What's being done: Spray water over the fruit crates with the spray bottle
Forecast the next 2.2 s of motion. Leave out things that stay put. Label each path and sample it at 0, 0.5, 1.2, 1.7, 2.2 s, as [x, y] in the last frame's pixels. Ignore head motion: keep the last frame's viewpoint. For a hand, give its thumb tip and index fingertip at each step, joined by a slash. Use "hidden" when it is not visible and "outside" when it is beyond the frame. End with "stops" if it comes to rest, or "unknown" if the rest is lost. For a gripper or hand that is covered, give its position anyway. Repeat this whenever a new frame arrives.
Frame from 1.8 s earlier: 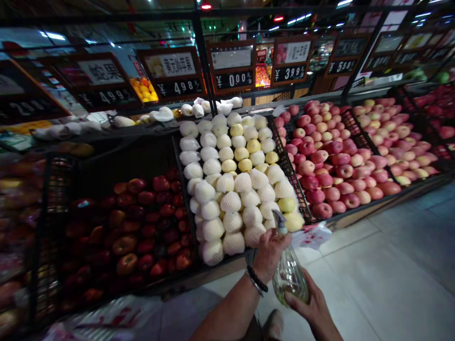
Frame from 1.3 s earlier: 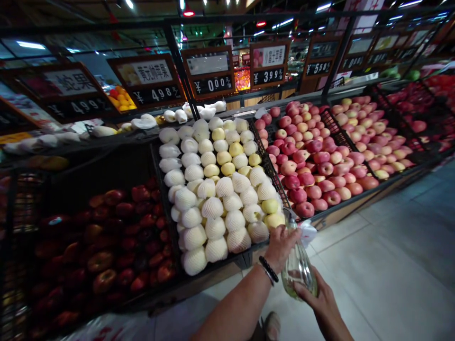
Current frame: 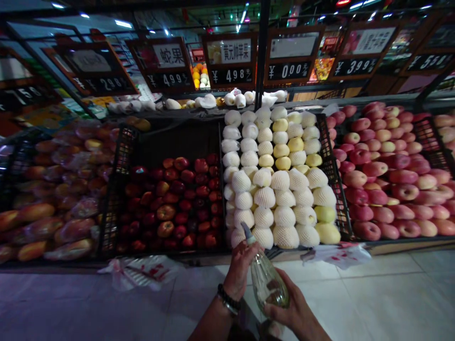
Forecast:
clear plastic spray bottle: [264, 274] [335, 282] [342, 289] [284, 283] [263, 220]
left hand: [258, 243]/[259, 251] [346, 250]/[336, 252] [353, 259]/[342, 258] [276, 248]/[277, 253] [265, 190]/[266, 198]
right hand: [270, 307]/[264, 270] [335, 308]/[331, 282] [342, 318]/[336, 289] [292, 315]/[280, 275] [262, 240]/[265, 227]

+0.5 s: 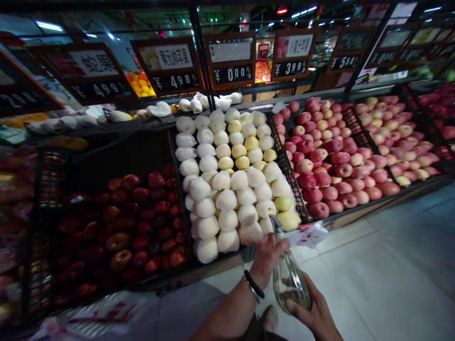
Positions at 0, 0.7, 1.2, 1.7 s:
clear plastic spray bottle: [288, 273] [297, 277] [241, 290] [212, 231]
left hand: [291, 240]/[286, 243] [300, 246]/[294, 247] [231, 255]/[236, 259] [210, 200]/[215, 207]
right hand: [289, 299]/[289, 272] [299, 305]/[297, 276] [245, 322]/[242, 281] [210, 253]/[219, 236]

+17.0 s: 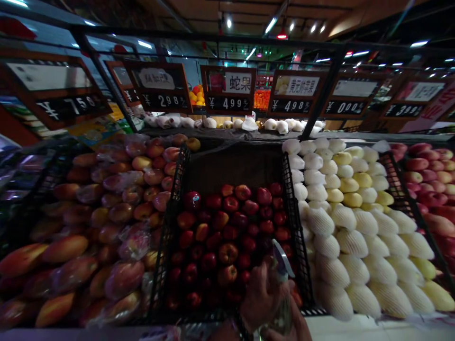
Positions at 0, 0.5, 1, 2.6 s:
clear plastic spray bottle: [280, 301] [301, 288] [297, 263] [246, 254]
left hand: [287, 288]/[273, 265] [318, 266]/[304, 258] [306, 236]/[298, 231] [250, 226]/[246, 228]

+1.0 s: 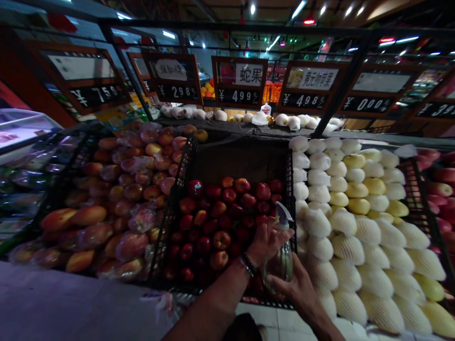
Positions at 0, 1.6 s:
clear plastic spray bottle: [279, 256] [232, 240]
left hand: [291, 232]/[286, 227] [238, 216]/[236, 217]
right hand: [269, 274]/[275, 258] [223, 258]/[234, 245]

